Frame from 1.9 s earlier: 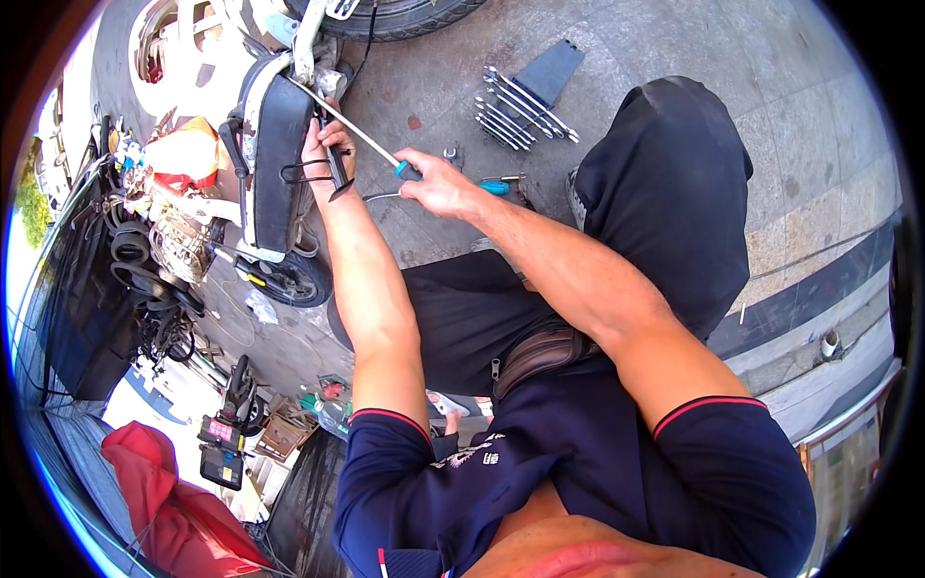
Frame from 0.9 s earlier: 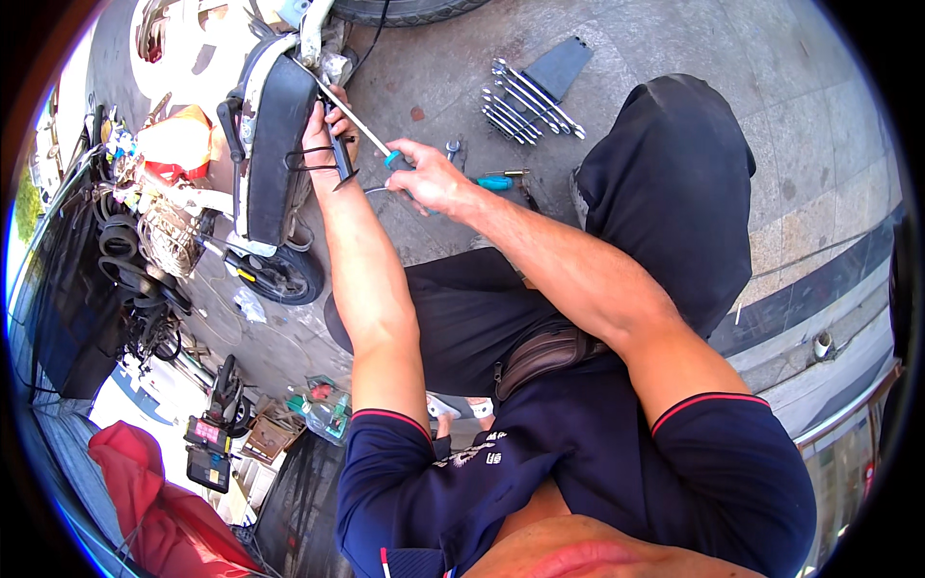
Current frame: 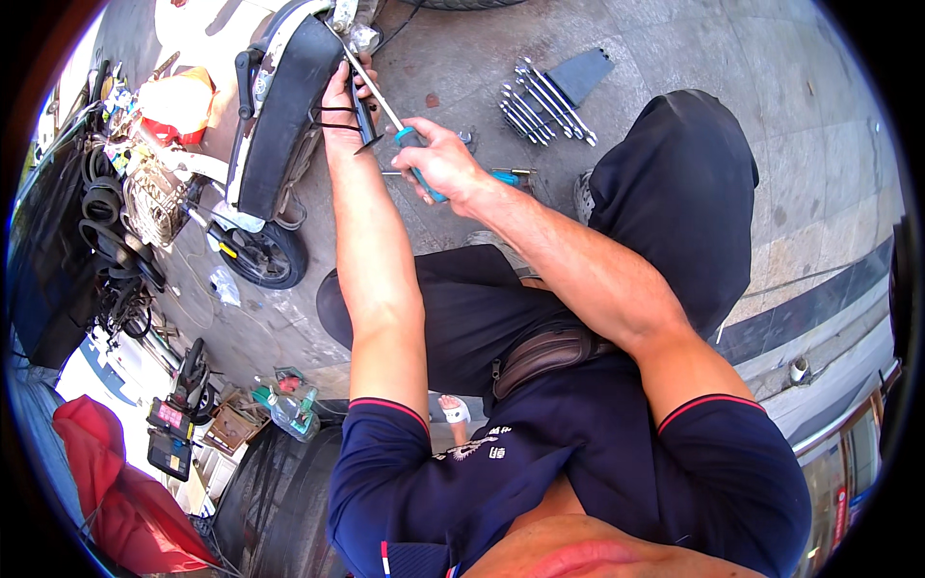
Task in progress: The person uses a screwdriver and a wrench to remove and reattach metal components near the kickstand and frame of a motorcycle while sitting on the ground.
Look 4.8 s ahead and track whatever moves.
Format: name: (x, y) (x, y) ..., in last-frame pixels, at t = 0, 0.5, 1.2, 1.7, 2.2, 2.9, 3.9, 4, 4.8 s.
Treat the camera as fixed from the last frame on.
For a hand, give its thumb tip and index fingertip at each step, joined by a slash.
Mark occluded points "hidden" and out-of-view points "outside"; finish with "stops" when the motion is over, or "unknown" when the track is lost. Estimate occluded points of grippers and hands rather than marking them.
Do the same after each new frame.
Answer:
long teal-handled pry screwdriver: (387, 111) (394, 107) (429, 89) (377, 27) (375, 26) (370, 26) (428, 50) (436, 72) (388, 82)
black metal kickstand: (360, 113) (365, 104) (375, 100) (383, 99) (385, 99) (376, 99) (380, 96) (376, 99) (354, 115)
left hand: (340, 63)/(362, 57) (349, 57)/(365, 57) (355, 58)/(366, 50) (358, 54)/(371, 53) (358, 61)/(372, 53) (352, 64)/(364, 53) (353, 62)/(366, 55) (351, 64)/(362, 56) (337, 72)/(350, 60)
right hand: (398, 161)/(391, 135) (403, 156)/(396, 129) (457, 131)/(462, 119) (362, 52)/(365, 44) (363, 45)/(364, 40) (364, 43)/(358, 43) (427, 60)/(440, 80) (439, 81)/(451, 101) (403, 111)/(410, 105)

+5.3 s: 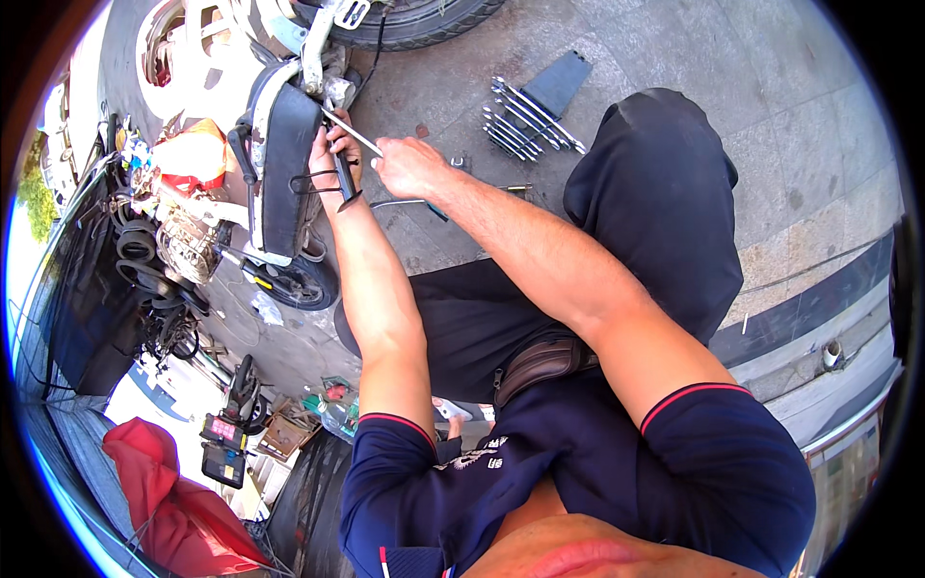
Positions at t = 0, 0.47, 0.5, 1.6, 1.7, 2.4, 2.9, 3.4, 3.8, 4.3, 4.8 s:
long teal-handled pry screwdriver: (376, 149) (366, 148) (366, 148) (379, 162) (385, 159) (375, 157) (371, 169) (367, 174) (367, 176) (369, 168) (363, 167)
black metal kickstand: (343, 169) (342, 171) (342, 171) (343, 169) (344, 164) (340, 166) (347, 161) (349, 161) (360, 151) (369, 133) (366, 134)
left hand: (319, 129)/(334, 110) (322, 130)/(331, 111) (321, 130)/(331, 111) (322, 126)/(335, 108) (323, 125)/(336, 106) (323, 129)/(336, 112) (326, 121)/(345, 106) (325, 120)/(341, 107) (329, 113)/(348, 101) (337, 108)/(354, 99) (330, 105)/(348, 105)
right hand: (380, 165)/(388, 160) (373, 166)/(380, 153) (374, 166)/(379, 151) (389, 190)/(380, 161) (402, 198)/(388, 159) (391, 198)/(381, 159) (375, 206)/(370, 166) (368, 207)/(361, 180) (365, 206)/(361, 180) (373, 198)/(368, 177) (370, 188)/(366, 175)

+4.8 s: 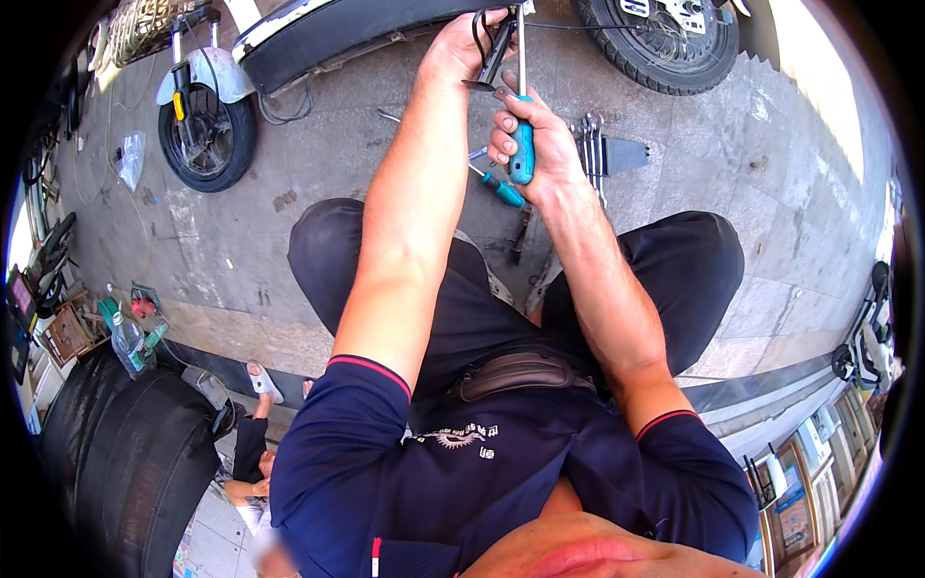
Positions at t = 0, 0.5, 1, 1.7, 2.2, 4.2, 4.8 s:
long teal-handled pry screwdriver: (522, 77) (519, 73) (519, 69) (515, 65) (511, 74) (552, 131) (548, 145)
right hand: (513, 98)/(504, 83) (508, 98)/(504, 82) (506, 93)/(505, 80) (504, 91)/(506, 86) (499, 91)/(498, 80) (544, 180)/(557, 167) (552, 92)/(547, 100)

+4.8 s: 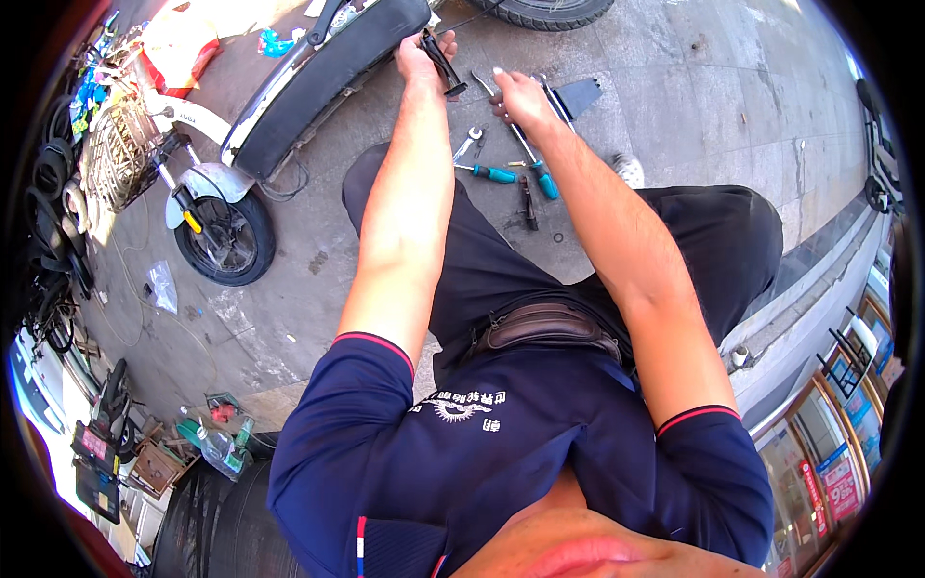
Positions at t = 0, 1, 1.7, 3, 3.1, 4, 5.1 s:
silver combination wrench: (464, 147) (464, 147) (464, 147) (464, 147) (464, 147) (457, 142) (491, 8)
left hand: (415, 36)/(427, 32) outside outside (437, 44)/(442, 40) (433, 47)/(441, 43) (434, 47)/(452, 45) (433, 55)/(440, 53)
right hand: (493, 76)/(495, 84) (436, 56)/(430, 75) (440, 53)/(433, 72) (468, 144)/(460, 138) (470, 149)/(463, 144) (465, 151)/(455, 143) (502, 21)/(512, 26)

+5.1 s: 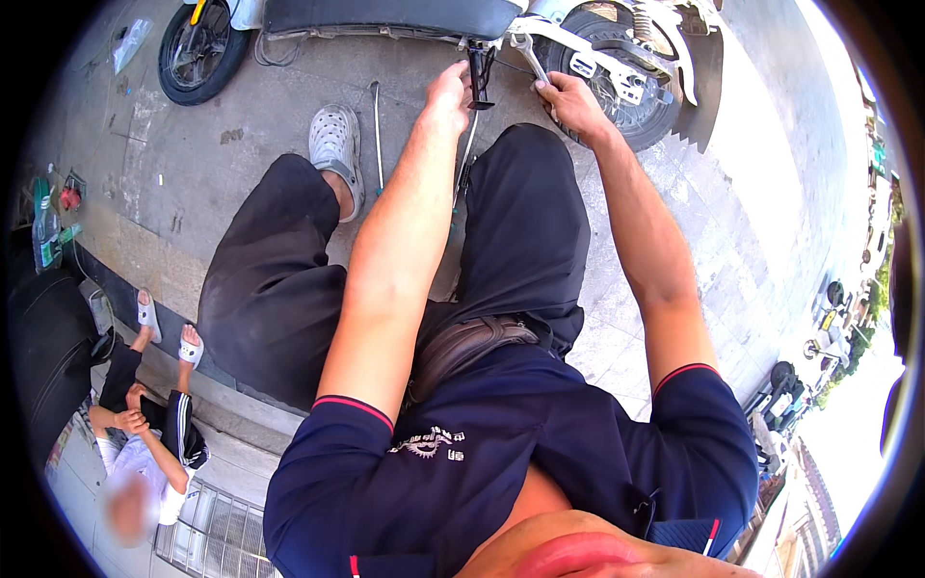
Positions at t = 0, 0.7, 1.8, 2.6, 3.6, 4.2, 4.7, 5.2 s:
black metal kickstand: (478, 77) (499, 88) (494, 82) (475, 78) (468, 78) (470, 79) (476, 79) (478, 78)
silver combination wrench: (538, 68) (507, 57) (505, 77) (531, 59) (505, 80) (505, 71) (525, 71) (527, 63)
left hand: (463, 63)/(469, 68) (486, 54)/(497, 56) (479, 55)/(493, 61) (472, 56)/(485, 65) stops
right hand: (535, 85)/(538, 96) (526, 66)/(527, 61) (529, 85)/(518, 76) (551, 62)/(536, 61) (525, 86)/(512, 82) (516, 72)/(504, 68) (547, 77)/(531, 74) (543, 64)/(528, 61)

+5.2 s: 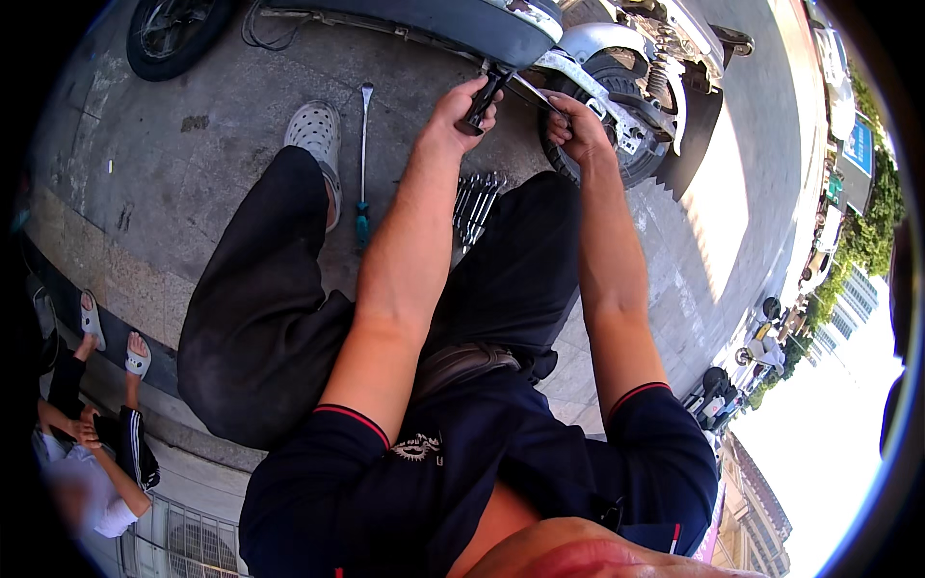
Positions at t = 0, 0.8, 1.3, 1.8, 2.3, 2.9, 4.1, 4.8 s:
silver combination wrench: (543, 100) (549, 107) (536, 106) (546, 108) (511, 124) (553, 103) (552, 111) (536, 100)
left hand: (482, 77)/(491, 88) (483, 80)/(493, 90) (484, 79)/(495, 89) (484, 78)/(498, 83) (487, 79)/(500, 91) (496, 78)/(488, 65) (496, 74)/(507, 84) (492, 74)/(505, 86)
right hand: (554, 99)/(537, 92) (562, 111)/(545, 105) (544, 106)/(529, 102) (557, 108)/(540, 100) (510, 108)/(504, 103) (567, 106)/(550, 97) (558, 107)/(541, 97) (546, 103)/(530, 95)

